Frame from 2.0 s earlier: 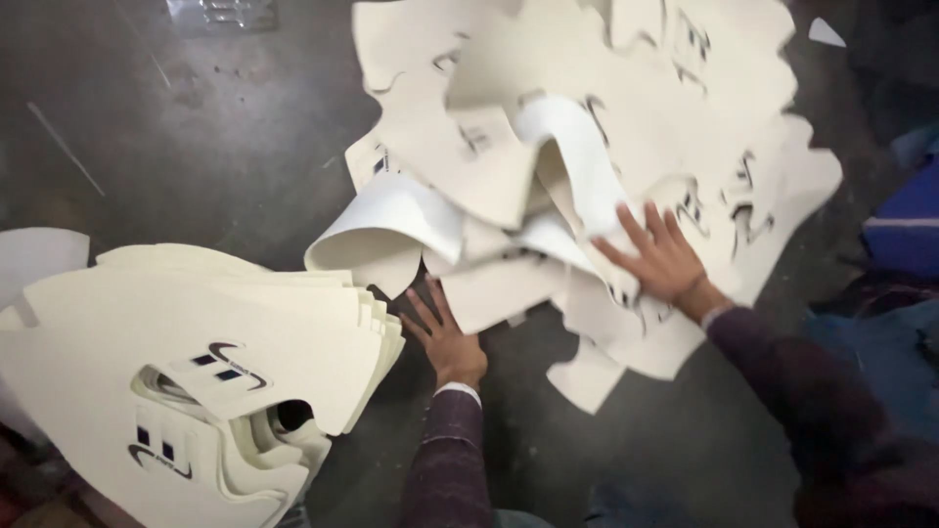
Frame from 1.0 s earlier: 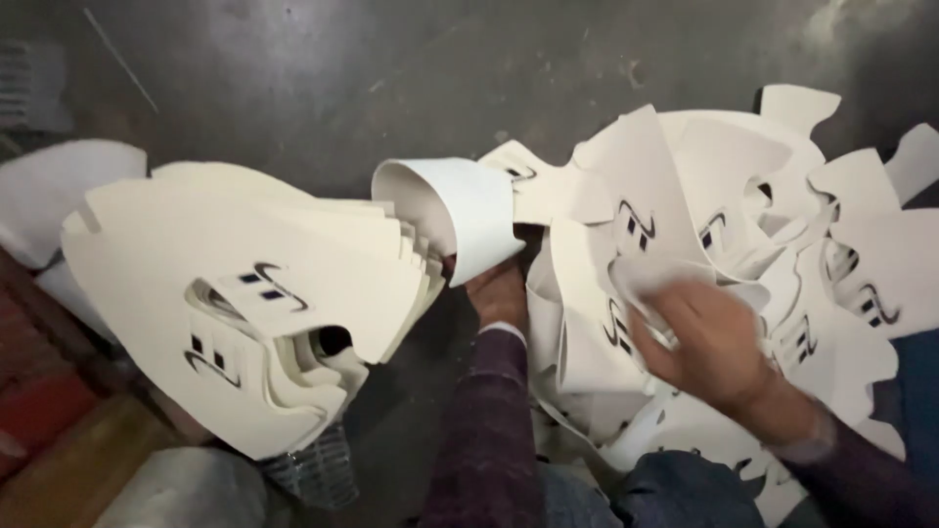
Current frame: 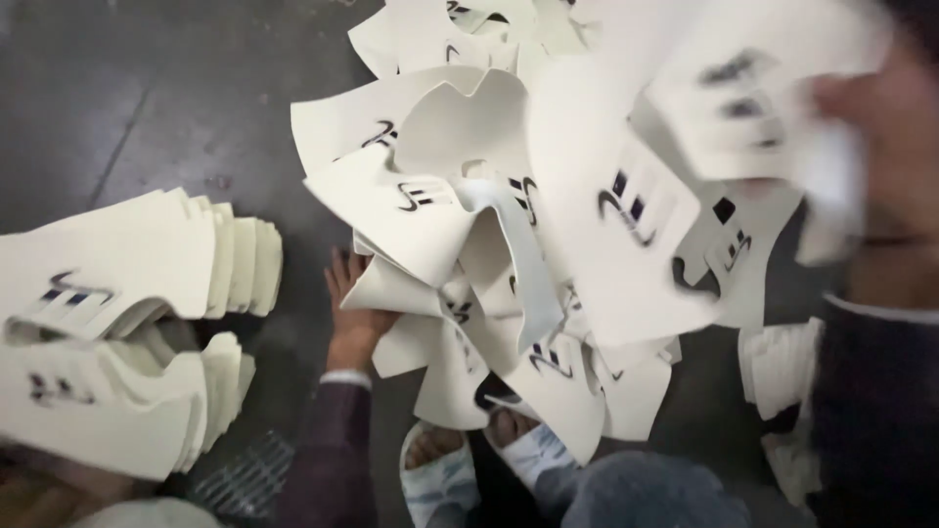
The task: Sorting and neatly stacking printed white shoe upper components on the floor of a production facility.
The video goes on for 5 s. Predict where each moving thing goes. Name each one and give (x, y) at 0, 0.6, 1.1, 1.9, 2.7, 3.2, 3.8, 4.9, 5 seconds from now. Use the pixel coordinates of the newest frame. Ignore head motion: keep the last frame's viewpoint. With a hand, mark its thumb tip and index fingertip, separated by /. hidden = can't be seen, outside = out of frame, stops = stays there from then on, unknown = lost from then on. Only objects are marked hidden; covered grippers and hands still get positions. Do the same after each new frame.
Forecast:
heap of loose white shoe uppers: (514, 235) (591, 212) (581, 226) stops
bundle of printed white shoe uppers: hidden hidden hidden (399, 399) (438, 381) (429, 381) (370, 421) (432, 409) (424, 410)
printed white shoe upper: hidden (485, 238) (485, 238) (476, 266) (436, 373) (426, 380) hidden hidden hidden
printed white shoe upper: hidden hidden hidden hidden (524, 223) (524, 223) (407, 308) (432, 412) (422, 410)
left hand: (406, 294)/(377, 243) (436, 451)/(403, 413) (448, 435)/(428, 397) (320, 451)/(389, 394) (443, 478)/(442, 409) (395, 450)/(406, 432) (301, 420)/(357, 372) (355, 435)/(427, 360) (374, 415)/(431, 352)
right hand: (774, 115)/(861, 38) (521, 354)/(547, 283) (539, 299)/(556, 247) (492, 313)/(485, 263) (445, 376)/(439, 328) (430, 429)/(434, 346) (470, 423)/(443, 391) (581, 277)/(589, 244) (611, 278)/(601, 248)

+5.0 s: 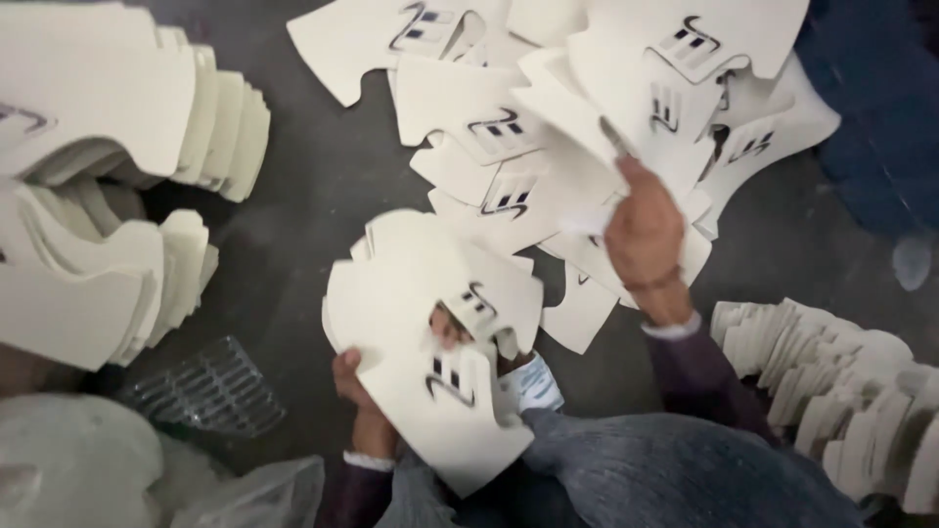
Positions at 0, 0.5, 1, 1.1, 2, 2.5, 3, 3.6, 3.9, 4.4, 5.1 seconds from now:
bundle of printed white shoe uppers: (425, 337) (428, 319) (457, 306) (449, 309) (441, 324) (433, 348) (443, 325) (439, 322) (445, 324) (445, 328) (423, 338)
printed white shoe upper: (587, 125) (436, 312) hidden hidden hidden hidden hidden hidden hidden hidden hidden
printed white shoe upper: (653, 59) (653, 59) (643, 100) (641, 109) (622, 188) (391, 273) (433, 306) (433, 317) hidden hidden hidden
printed white shoe upper: hidden hidden hidden hidden hidden hidden hidden (445, 72) (454, 77) (538, 226) (568, 324)
left hand: (372, 341)/(430, 280) (392, 339)/(429, 327) (420, 328)/(446, 314) (415, 351)/(437, 323) (372, 331)/(426, 304) (379, 332)/(408, 302) (381, 335)/(415, 313) (378, 329)/(412, 300) (384, 333)/(443, 308) (379, 336)/(437, 310) (369, 338)/(438, 312)
right hand: (624, 200)/(614, 166) (517, 407)/(464, 363) (514, 332)/(501, 307) (464, 401)/(447, 341) (719, 225)/(723, 219) (457, 326)/(447, 252) (470, 353)/(490, 364) (461, 352)/(443, 291) (486, 206)/(469, 177) (697, 235)/(687, 206) (632, 315)/(620, 282)

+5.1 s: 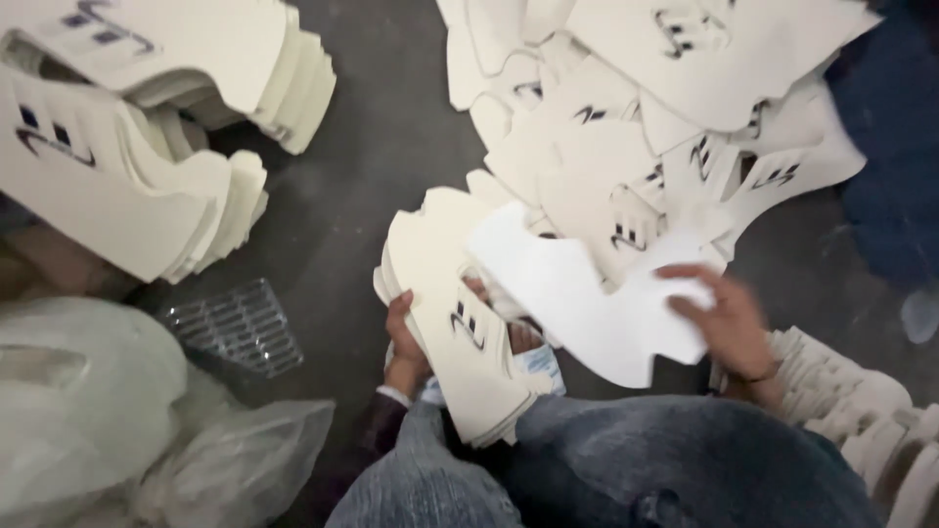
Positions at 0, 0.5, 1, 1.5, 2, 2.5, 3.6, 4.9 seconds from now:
bundle of printed white shoe uppers: (455, 301) (466, 307) (489, 284) (472, 293) (470, 299) (476, 295) (471, 319) (471, 300)
printed white shoe upper: (602, 301) (498, 219) (506, 269) (485, 289) (481, 289) (487, 293) hidden hidden
printed white shoe upper: hidden hidden hidden hidden (670, 132) (643, 142) (496, 223) (478, 293)
left hand: (404, 292)/(470, 279) (415, 299)/(442, 281) (426, 294)/(455, 282) (405, 287)/(440, 271) (397, 283)/(437, 267) (405, 280)/(456, 271) (408, 293)/(444, 282) (420, 303)/(455, 287)
right hand: (661, 302)/(654, 270) (490, 315)/(481, 253) (466, 315)/(468, 264) (508, 235)/(509, 189) (692, 174)/(694, 140) (634, 197)/(694, 163) (531, 330)/(515, 312) (590, 248)/(616, 201)

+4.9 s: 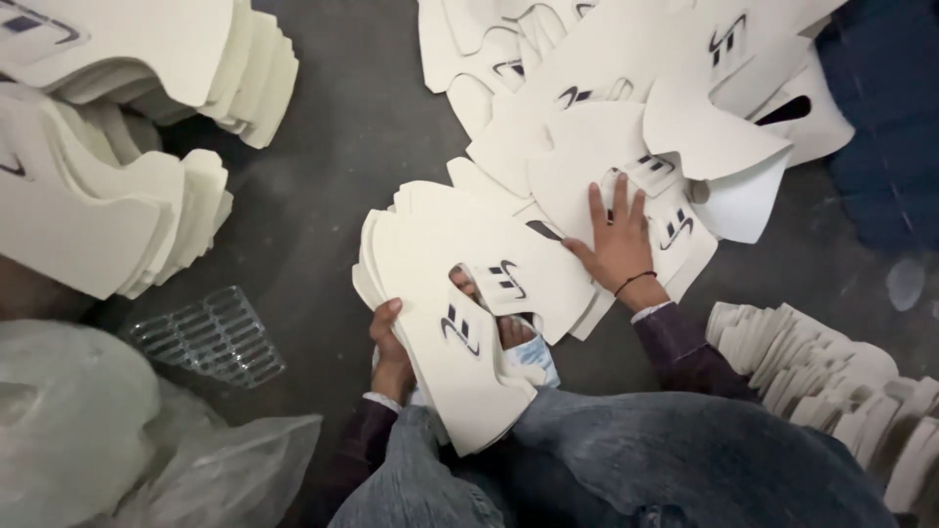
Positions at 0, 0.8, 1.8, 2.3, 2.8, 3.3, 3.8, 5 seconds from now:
bundle of printed white shoe uppers: (448, 293) (451, 277) (451, 281) (438, 298) (454, 296) (524, 241) (408, 111) outside
printed white shoe upper: (616, 183) (449, 248) hidden hidden hidden hidden hidden hidden
printed white shoe upper: hidden (593, 71) (598, 91) (439, 261) (455, 288) hidden hidden hidden
left hand: (393, 300)/(431, 279) (397, 295)/(426, 279) (376, 299)/(406, 280) (349, 296)/(414, 265) (380, 305)/(432, 283) (420, 302)/(404, 213) (217, 267)/(147, 203) (77, 317)/(56, 270)
right hand: (571, 234)/(596, 184) (658, 182)/(723, 145) (508, 181)/(525, 128) (494, 350)/(473, 324) (527, 269)/(525, 196) (626, 291)/(632, 207) (543, 180)/(576, 94) (543, 199)/(636, 160)

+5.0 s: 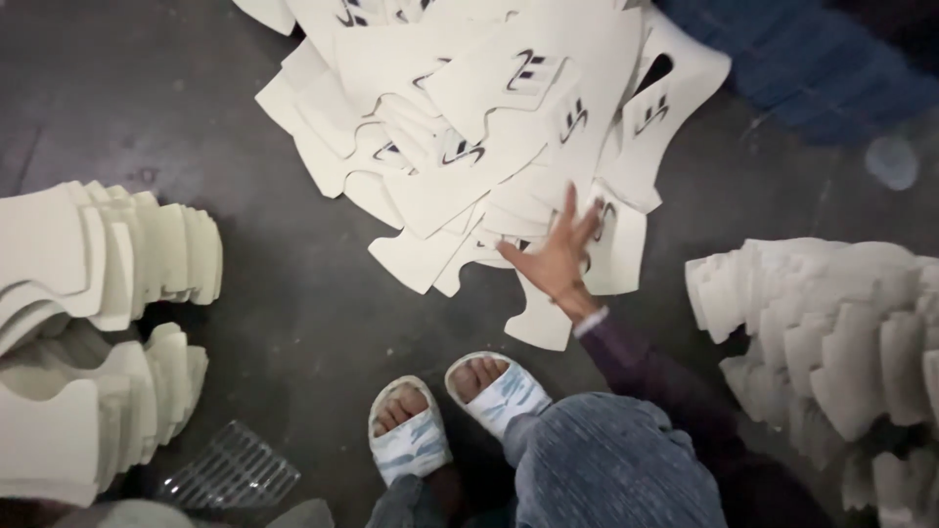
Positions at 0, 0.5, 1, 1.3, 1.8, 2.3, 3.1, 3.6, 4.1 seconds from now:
heap of loose white shoe uppers: (491, 125) (567, 112) (503, 150) (554, 172) (555, 195) stops
bundle of printed white shoe uppers: hidden hidden (333, 264) (384, 296) (410, 324) (432, 308) (449, 427) (379, 407) (381, 410)
printed white shoe upper: hidden hidden hidden hidden hidden (546, 244) (546, 244) (552, 237) (503, 321)
right hand: (501, 250)/(577, 189) (454, 162)/(546, 101) (543, 244)/(511, 184) (582, 260)/(535, 190) (554, 263)/(563, 209) (498, 352)/(454, 318) (495, 379)/(470, 328) (512, 202)/(520, 158) (516, 432)/(505, 423)

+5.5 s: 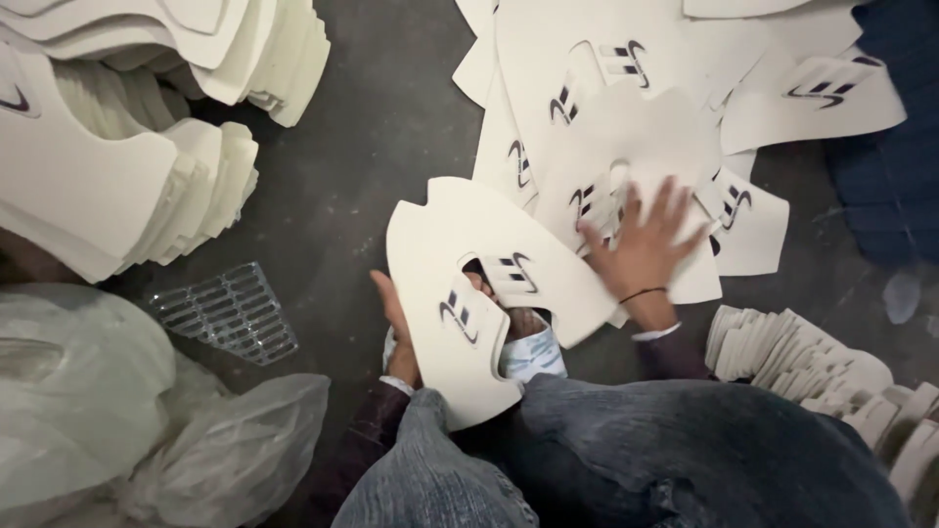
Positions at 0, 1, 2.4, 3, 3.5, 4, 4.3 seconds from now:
bundle of printed white shoe uppers: (469, 279) (523, 263) (476, 285) (465, 290) (474, 287) (470, 284) (445, 287)
printed white shoe upper: (631, 169) (534, 284) (467, 274) hidden hidden hidden hidden
printed white shoe upper: (807, 88) (807, 88) (895, 161) (646, 162) (649, 182) (473, 277) hidden
printed white shoe upper: (587, 66) (587, 66) (587, 66) (587, 66) (587, 66) (586, 86) (532, 171)
left hand: (373, 273)/(441, 253) (439, 294)/(456, 296) (406, 261)/(472, 266) (409, 269)/(475, 269) (415, 278)/(475, 264) (414, 277)/(456, 275) (405, 273)/(452, 263)
right hand: (585, 227)/(634, 182) (506, 338)/(492, 277) outside (550, 218)/(583, 175) (596, 248)/(594, 210) (561, 201)/(583, 160) (535, 285)/(519, 257)

